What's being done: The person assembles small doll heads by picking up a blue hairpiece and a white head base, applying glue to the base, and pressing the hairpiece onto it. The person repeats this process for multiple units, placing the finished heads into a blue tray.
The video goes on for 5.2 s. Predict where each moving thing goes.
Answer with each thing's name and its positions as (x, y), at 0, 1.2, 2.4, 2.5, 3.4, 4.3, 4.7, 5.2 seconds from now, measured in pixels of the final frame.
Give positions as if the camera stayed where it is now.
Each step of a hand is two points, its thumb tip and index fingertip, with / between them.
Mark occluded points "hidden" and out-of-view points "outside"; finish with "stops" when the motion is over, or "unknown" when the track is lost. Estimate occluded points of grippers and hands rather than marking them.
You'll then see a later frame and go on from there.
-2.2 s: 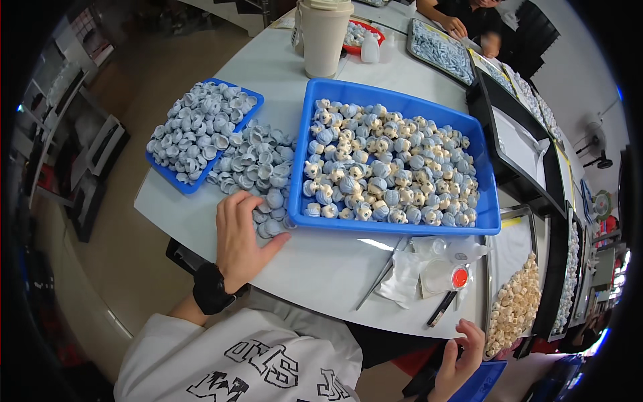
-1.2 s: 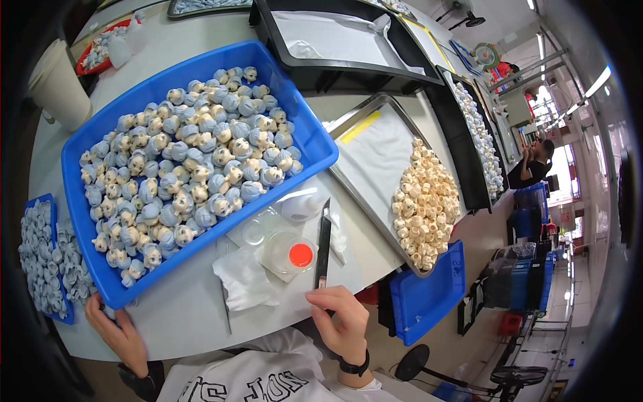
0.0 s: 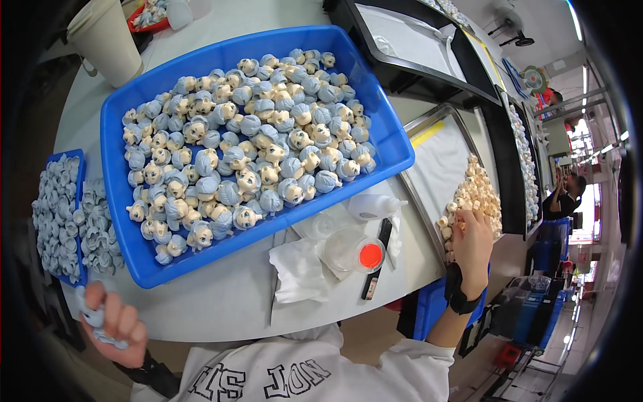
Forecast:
bunch of blue hairpieces: (98, 320) (253, 319) (244, 309) (244, 306) (247, 306) (250, 308) (250, 305) (251, 311)
cream doll head base: hidden hidden hidden hidden (386, 269) (377, 261) (388, 284) (294, 331)
left hand: (81, 302)/(95, 308) (255, 333)/(273, 312) (237, 315)/(262, 303) (238, 311)/(261, 300) (255, 324)/(267, 297) (257, 327)/(269, 301) (260, 326)/(272, 296) (267, 330)/(278, 305)
right hand: (463, 227)/(462, 216) (259, 337)/(266, 301) (452, 224)/(456, 215) (450, 225)/(452, 217) (389, 281)/(394, 261) (382, 272)/(385, 253) (372, 298)/(390, 287) (297, 335)/(306, 324)

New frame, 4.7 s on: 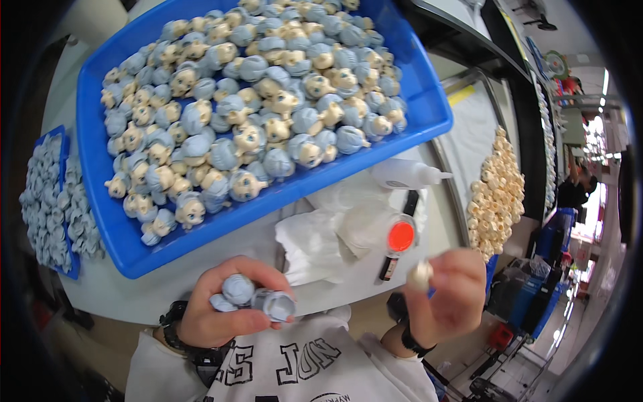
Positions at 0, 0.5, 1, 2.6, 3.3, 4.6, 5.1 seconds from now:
bunch of blue hairpieces: (251, 298) (253, 303) (252, 307) (254, 323) (173, 340) (255, 319) (257, 314)
cream doll head base: (420, 274) (305, 331) (301, 327) (286, 333) (138, 305) hidden hidden
left hand: (265, 324)/(278, 286) (273, 328)/(285, 294) (282, 331)/(290, 303) (274, 344)/(289, 316) (140, 317)/(199, 293) (253, 322)/(281, 300) (270, 318)/(297, 279)
right hand: (398, 288)/(424, 279) (309, 332)/(321, 325) (314, 328)/(313, 321) (284, 354)/(290, 307) (427, 281)/(457, 248) (471, 192)/(473, 181) (291, 351)/(304, 350)

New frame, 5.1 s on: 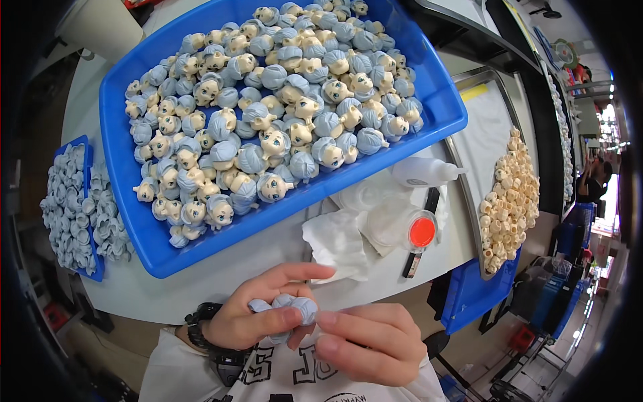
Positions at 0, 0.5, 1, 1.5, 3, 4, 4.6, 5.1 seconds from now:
cream doll head base: hidden (289, 322) (321, 309) (321, 312) (432, 272) (319, 312) (325, 319) (327, 315)
left hand: (298, 312)/(324, 276) (279, 296)/(302, 286) (293, 304)/(318, 286) (298, 312)/(318, 286) (272, 301)/(308, 280) (298, 301)/(320, 300) (308, 315)/(325, 310) (307, 317)/(322, 301)
right hand: (316, 344)/(329, 341) (301, 330)/(295, 331) (330, 319)/(319, 308) (334, 319)/(334, 308) (405, 284)/(432, 277) (305, 316)/(322, 287) (307, 323)/(326, 295) (306, 324)/(322, 289)

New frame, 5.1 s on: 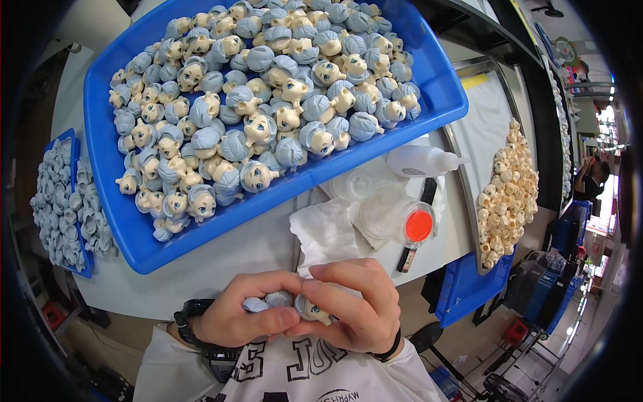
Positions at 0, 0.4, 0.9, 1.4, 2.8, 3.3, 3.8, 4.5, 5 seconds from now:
bunch of blue hairpieces: (269, 303) (269, 302) (267, 301) (267, 300) (266, 304) (267, 304) (267, 305) (247, 291) (259, 297)
cream doll head base: (315, 313) (312, 315) (311, 314) (311, 314) (308, 315) (310, 316) (307, 318) (138, 209) (138, 209)
left hand: (294, 315)/(311, 297) (293, 315)/(310, 297) (290, 315)/(307, 296) (290, 313)/(303, 298) (286, 309)/(309, 305) (289, 312)/(312, 299) (289, 313)/(311, 296) (263, 319)/(264, 284) (257, 299)/(289, 282)
right hand: (294, 321)/(309, 286) (295, 319)/(306, 295) (299, 322)/(302, 285) (310, 315)/(299, 289) (313, 313)/(305, 288) (315, 315)/(303, 292) (314, 317)/(303, 292) (488, 207)/(494, 194) (374, 328)/(380, 315)

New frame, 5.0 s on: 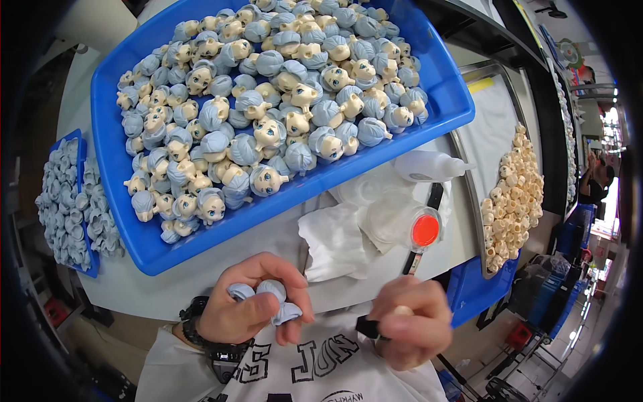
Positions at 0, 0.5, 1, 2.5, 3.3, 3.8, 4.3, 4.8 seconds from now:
bunch of blue hairpieces: (267, 299) (275, 302) (279, 295) stops
cream doll head base: (401, 314) (361, 324) (353, 319) (437, 245) (434, 240) (433, 239) (436, 242) (452, 250)
left hand: (265, 302)/(297, 285) (287, 323)/(305, 293) (278, 323)/(310, 275) (257, 291)/(289, 275) (281, 321)/(295, 279) unknown
right hand: (380, 331)/(387, 318) (331, 335)/(346, 308) (339, 332)/(360, 303) (425, 258)/(455, 233) (426, 249)/(449, 225) (424, 250)/(447, 226) (424, 254)/(453, 232) (431, 264)/(469, 241)

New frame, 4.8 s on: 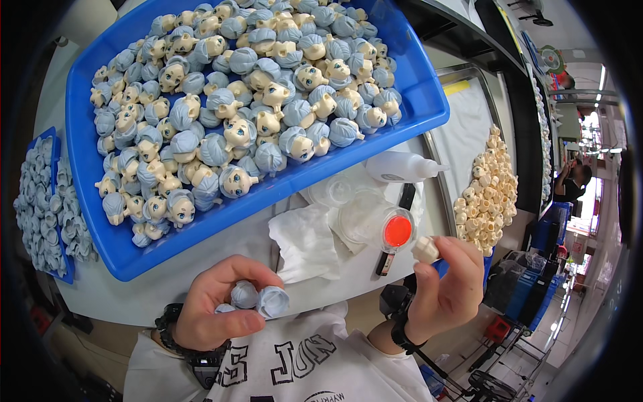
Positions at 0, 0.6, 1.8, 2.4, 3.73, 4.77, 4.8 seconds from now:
bunch of blue hairpieces: (256, 299) (243, 304) (251, 309) (253, 321) (260, 304) stops
cream doll head base: (425, 250) (292, 323) (290, 318) (285, 334) hidden hidden hidden
cream doll head base: hidden hidden hidden hidden (453, 266) (405, 242) (405, 242)
left hand: (259, 322)/(273, 280) (272, 332)/(286, 291) (281, 328)/(286, 266) (277, 349)/(285, 322) (261, 307)/(288, 286) (245, 319)/(276, 291) (245, 318)/(276, 290)
right hand: (404, 264)/(442, 241) (291, 336)/(305, 313) (289, 322)/(296, 297) (284, 342)/(300, 314) (438, 284)/(468, 263) (403, 260)/(415, 230) (403, 260)/(415, 229)

